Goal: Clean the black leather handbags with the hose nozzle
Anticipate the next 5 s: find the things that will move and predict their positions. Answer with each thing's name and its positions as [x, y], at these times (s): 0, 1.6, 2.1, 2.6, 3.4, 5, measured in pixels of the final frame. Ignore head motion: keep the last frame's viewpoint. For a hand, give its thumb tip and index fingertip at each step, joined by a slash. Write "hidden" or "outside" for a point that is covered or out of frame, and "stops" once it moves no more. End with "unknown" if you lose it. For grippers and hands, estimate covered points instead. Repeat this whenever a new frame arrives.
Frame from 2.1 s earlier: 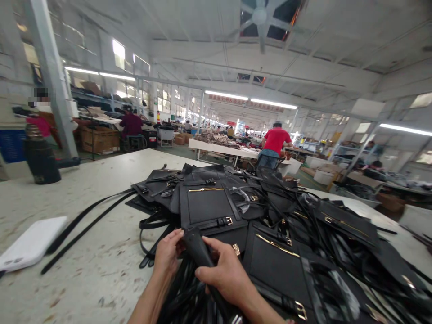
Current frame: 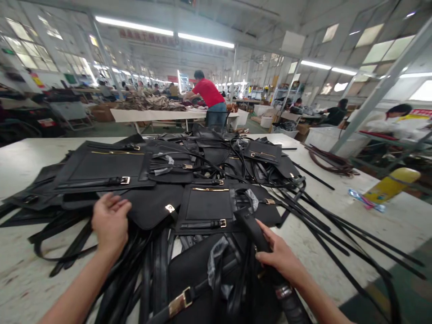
black hose nozzle: [257, 238] hidden hidden outside outside outside
black leather handbag with gold zipper: [209, 208] [212, 264] [224, 262] [262, 318] [261, 299] [176, 188]
left hand: [134, 200]/[123, 193] outside [197, 276]/[199, 274] outside [235, 261]/[226, 266] [248, 230]/[237, 216]

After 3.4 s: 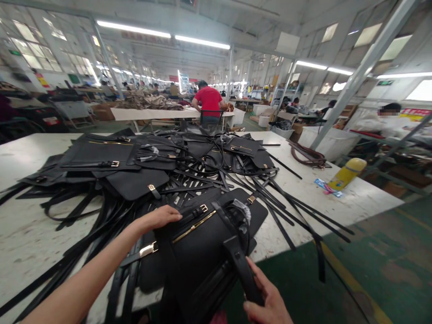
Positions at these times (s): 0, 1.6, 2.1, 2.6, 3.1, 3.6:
black hose nozzle: [243, 270] [256, 268] [253, 267] [250, 265] [246, 264] [218, 225]
black leather handbag with gold zipper: [201, 243] [149, 165] stops
black leather handbag with gold zipper: hidden [208, 230] [211, 232] [190, 193] [188, 215] [191, 220]
left hand: [185, 217]/[180, 222] [209, 204]/[204, 196] [212, 201]/[207, 201] [174, 181]/[171, 182] [182, 228]/[182, 211] [189, 256]/[195, 252]
right hand: [249, 308]/[244, 259] [254, 296]/[265, 264] unknown

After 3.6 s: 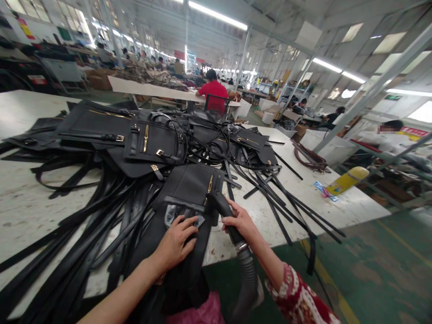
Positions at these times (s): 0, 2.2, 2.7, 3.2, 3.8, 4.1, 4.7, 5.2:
black hose nozzle: [225, 213] outside outside [247, 288] [247, 240] [246, 213] [229, 210] [214, 207]
black leather handbag with gold zipper: [188, 200] [188, 200] [188, 200] [188, 200] [191, 208] [185, 219] [181, 237] [178, 257]
left hand: [192, 239]/[198, 237] outside outside outside/[262, 313] [216, 258]/[213, 226] [199, 269]/[206, 242] unknown

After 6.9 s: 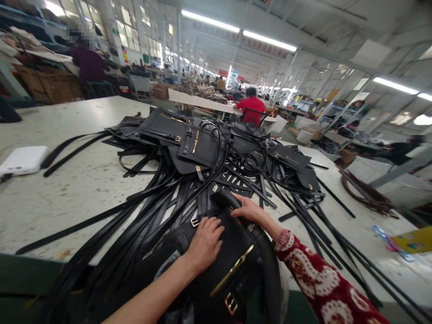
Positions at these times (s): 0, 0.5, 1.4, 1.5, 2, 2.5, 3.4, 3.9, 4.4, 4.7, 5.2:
black hose nozzle: [231, 202] [297, 243] [299, 254] [305, 260] [303, 269] [274, 222] [259, 195] [273, 213] [259, 202] [232, 214] [231, 207]
black leather handbag with gold zipper: [216, 259] [220, 251] [243, 171] [246, 159] [208, 212] [205, 214] [205, 214] [205, 214] [205, 225] [206, 230] [208, 230]
left hand: [224, 245]/[229, 228] [200, 233]/[194, 219] unknown
right hand: [237, 217]/[229, 197] [309, 274]/[292, 234] [307, 289]/[301, 244] [314, 299]/[307, 252] [321, 309]/[306, 255] [282, 242]/[276, 215] [259, 208]/[255, 192] [278, 229]/[273, 204] [258, 219]/[256, 191] [236, 230]/[227, 201] [232, 224]/[228, 195]

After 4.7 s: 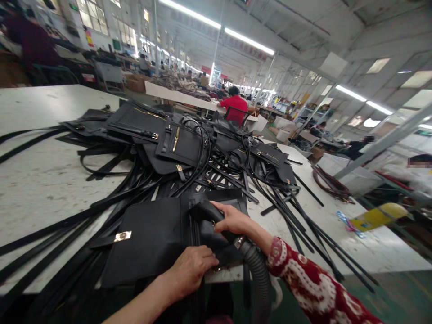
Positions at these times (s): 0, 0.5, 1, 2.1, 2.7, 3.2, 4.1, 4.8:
black hose nozzle: [213, 214] [212, 207] [187, 187] [220, 219] [212, 222] [212, 232] [259, 222] [239, 186]
black leather handbag with gold zipper: [184, 234] [185, 234] [185, 234] [185, 234] [185, 234] [185, 234] [193, 234] [187, 228]
left hand: [209, 266]/[220, 267] [196, 260]/[200, 245] [184, 257]/[189, 237] [201, 254]/[207, 238] [208, 257]/[211, 242] [185, 310]/[206, 283] [187, 260]/[194, 251] [179, 267]/[191, 250]
right hand: [217, 230]/[208, 201] [213, 224]/[208, 195] [188, 199]/[182, 184] [224, 245]/[220, 207] [221, 243]/[208, 212] [221, 260]/[211, 220] [265, 236]/[260, 213] [237, 188]/[237, 188]

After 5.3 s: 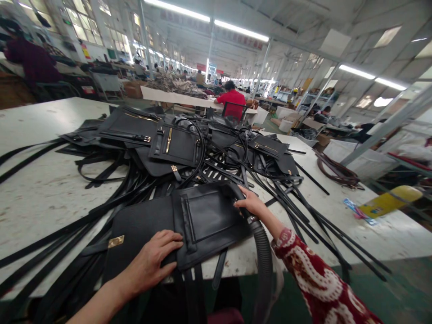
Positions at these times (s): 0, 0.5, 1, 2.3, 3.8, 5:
black hose nozzle: [235, 191] [195, 198] [212, 243] [219, 246] [219, 266] [221, 266]
left hand: [171, 260]/[184, 248] [173, 259]/[183, 249] [171, 259]/[177, 236] [175, 258]/[187, 247] [186, 240]/[186, 236] [193, 248]/[191, 242]
right hand: [236, 206]/[235, 186] [196, 216]/[190, 193] [225, 272]/[208, 231] [224, 276]/[220, 229] [235, 315]/[223, 249] [227, 318]/[221, 245]

